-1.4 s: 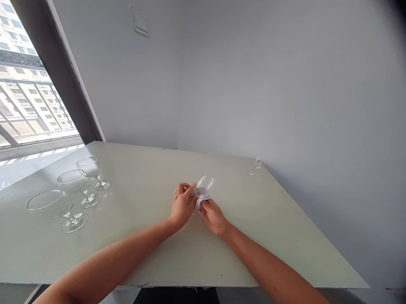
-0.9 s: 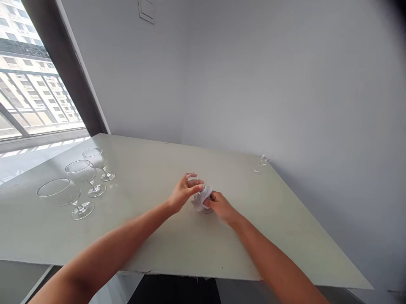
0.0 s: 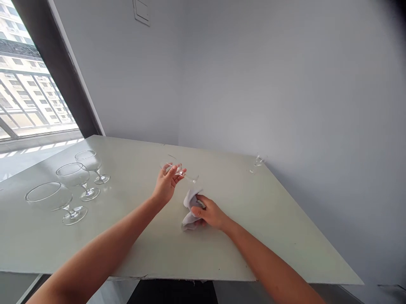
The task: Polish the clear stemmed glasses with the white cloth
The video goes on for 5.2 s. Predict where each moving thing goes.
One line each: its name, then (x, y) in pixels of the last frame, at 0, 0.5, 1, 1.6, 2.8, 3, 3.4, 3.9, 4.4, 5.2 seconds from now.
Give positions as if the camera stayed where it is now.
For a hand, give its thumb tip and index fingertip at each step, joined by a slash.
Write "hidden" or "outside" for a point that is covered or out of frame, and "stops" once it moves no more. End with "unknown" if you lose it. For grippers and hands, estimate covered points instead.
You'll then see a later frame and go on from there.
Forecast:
white cloth: (192, 209) (191, 213) (191, 213) (191, 211) (215, 211) (214, 210) (215, 209) (198, 210) (196, 206) (200, 202)
clear stemmed glass: (178, 171) (188, 175) (246, 163) stops
clear stemmed glass: (92, 166) (92, 166) (92, 166) (92, 166) (92, 166) (115, 165) (156, 163) (194, 185) (190, 188) (195, 193)
left hand: (176, 167)/(175, 165) (195, 185)/(179, 162) (194, 197)/(198, 181) (188, 191)/(191, 181) unknown
right hand: (196, 205)/(194, 199) (194, 177)/(188, 175) (240, 169)/(239, 169) (245, 170)/(249, 167) (219, 188)/(218, 189) (220, 186)/(218, 188) (222, 185)/(224, 184) (198, 196)/(195, 186) (194, 196)/(192, 196) (206, 198)/(202, 201)

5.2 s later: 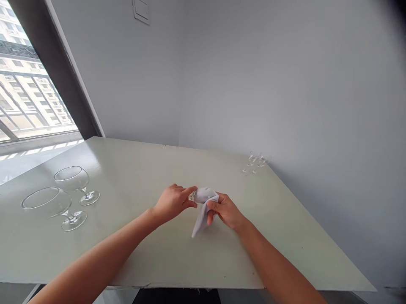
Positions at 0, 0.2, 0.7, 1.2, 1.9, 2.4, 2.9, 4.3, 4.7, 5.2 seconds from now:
white cloth: (204, 207) (208, 211) (202, 211) (213, 195) (209, 200) (201, 194) (192, 219) (192, 209) (188, 226) (188, 226)
clear stemmed glass: (198, 196) (196, 204) (198, 200) (195, 200) (206, 201) (205, 189) (192, 191) (180, 186) (179, 186) (207, 183)
left hand: (196, 203)/(197, 195) (196, 205)/(195, 212) (198, 206)/(195, 200) (192, 199)/(187, 208) (197, 206)/(203, 189) (193, 198)/(198, 181) (194, 191)/(196, 184) (189, 192)/(180, 173) (191, 197)/(178, 173) (197, 206)/(185, 175)
right hand: (210, 202)/(205, 205) (211, 208)/(207, 211) (203, 213)/(200, 213) (217, 199)/(215, 200) (217, 187)/(207, 190) (201, 199)/(194, 191) (201, 200)/(197, 208) (202, 200)/(197, 203) (200, 198)/(199, 189) (203, 184)/(204, 183)

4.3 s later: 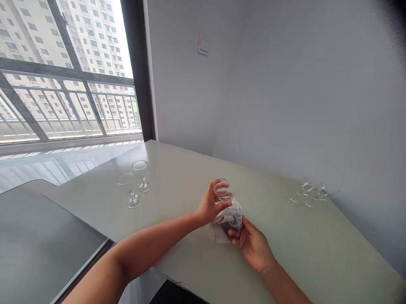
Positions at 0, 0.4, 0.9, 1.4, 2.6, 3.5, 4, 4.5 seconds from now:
white cloth: (227, 222) (221, 239) (221, 239) (221, 239) (221, 239) (223, 237) (228, 231) (251, 219)
clear stemmed glass: (223, 195) (224, 194) (246, 199) (284, 198) (286, 185) stops
clear stemmed glass: (141, 174) (141, 174) (141, 174) (141, 174) (141, 174) (141, 174) (149, 171) (223, 179)
left hand: (231, 204)/(222, 183) (233, 208)/(222, 183) (235, 221)/(225, 186) (233, 216)/(230, 200) (221, 195)/(224, 194) (154, 181)/(145, 180) (163, 172)/(152, 171) (224, 186)/(222, 186)
right hand: (241, 216)/(234, 217) (240, 212)/(239, 204) (240, 200)/(242, 199) (277, 203)/(279, 203) (268, 193)/(266, 197) (231, 219)/(234, 224) (245, 207)/(245, 211) (269, 200)/(264, 197)

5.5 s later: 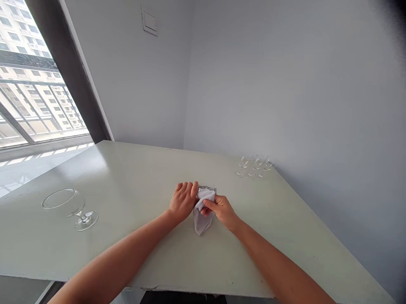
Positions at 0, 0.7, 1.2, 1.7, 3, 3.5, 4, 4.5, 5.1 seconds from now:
white cloth: (204, 210) (210, 213) (216, 196) (218, 199) (207, 201) (208, 199) (208, 201) (220, 193) (210, 190)
clear stemmed glass: (200, 193) (207, 197) (208, 189) (207, 188) (207, 191) (206, 191) (207, 193) (203, 195) (206, 193)
left hand: (197, 194)/(199, 184) (204, 198)/(203, 194) (206, 197)/(201, 184) (204, 196)/(197, 182) (201, 197)/(203, 185) (200, 195)/(202, 186) (200, 195)/(201, 187) (201, 198)/(198, 203) (201, 201)/(202, 198)
right hand: (205, 201)/(201, 205) (214, 196)/(209, 202) (222, 187)/(219, 188) (227, 183)/(221, 178) (213, 193)/(207, 200) (212, 195)/(206, 199) (213, 191)/(208, 198) (224, 194)/(219, 191) (214, 191)/(208, 191)

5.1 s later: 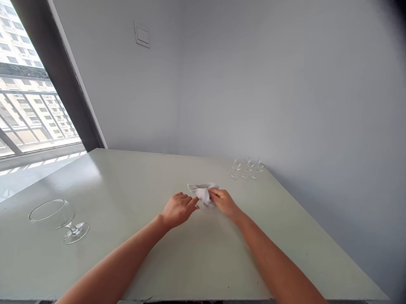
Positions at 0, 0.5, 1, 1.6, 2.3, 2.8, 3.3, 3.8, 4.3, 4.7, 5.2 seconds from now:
white cloth: (204, 193) (201, 192) (201, 211) (200, 194) (192, 217) (185, 239) (185, 239) (185, 239) (190, 233) (190, 241) (190, 248)
clear stemmed glass: (199, 197) (200, 189) (199, 190) (177, 186) (184, 189) (184, 188) (223, 167) stops
left hand: (195, 205)/(196, 202) (192, 197)/(194, 187) (197, 197)/(199, 187) (180, 181)/(181, 184) (186, 187)/(180, 180) (192, 195)/(179, 178) (201, 205)/(196, 188) (199, 202)/(197, 190) (190, 191)/(189, 189) (189, 192)/(189, 189) (186, 192)/(188, 192)
right hand: (208, 194)/(201, 195) (206, 195)/(203, 194) (203, 198)/(197, 204) (199, 207)/(196, 205) unknown

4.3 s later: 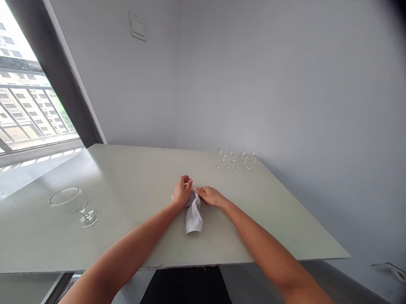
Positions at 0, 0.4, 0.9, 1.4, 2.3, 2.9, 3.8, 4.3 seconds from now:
white cloth: (193, 214) (194, 218) (194, 222) (191, 219) (197, 212) (205, 174) (185, 200) (190, 200)
clear stemmed glass: (74, 205) (74, 205) (74, 205) (74, 205) (144, 183) (179, 171) (186, 185) (186, 188)
left hand: (191, 180)/(190, 178) (190, 180)/(190, 178) (188, 181)/(189, 180) (182, 198)/(184, 192) unknown
right hand: (197, 190)/(203, 198) (195, 192)/(200, 202) (196, 197)/(201, 205) (191, 203)/(195, 207) (198, 192)/(197, 198) (207, 173)/(203, 168) (185, 191)/(182, 188) (191, 199)/(186, 198)

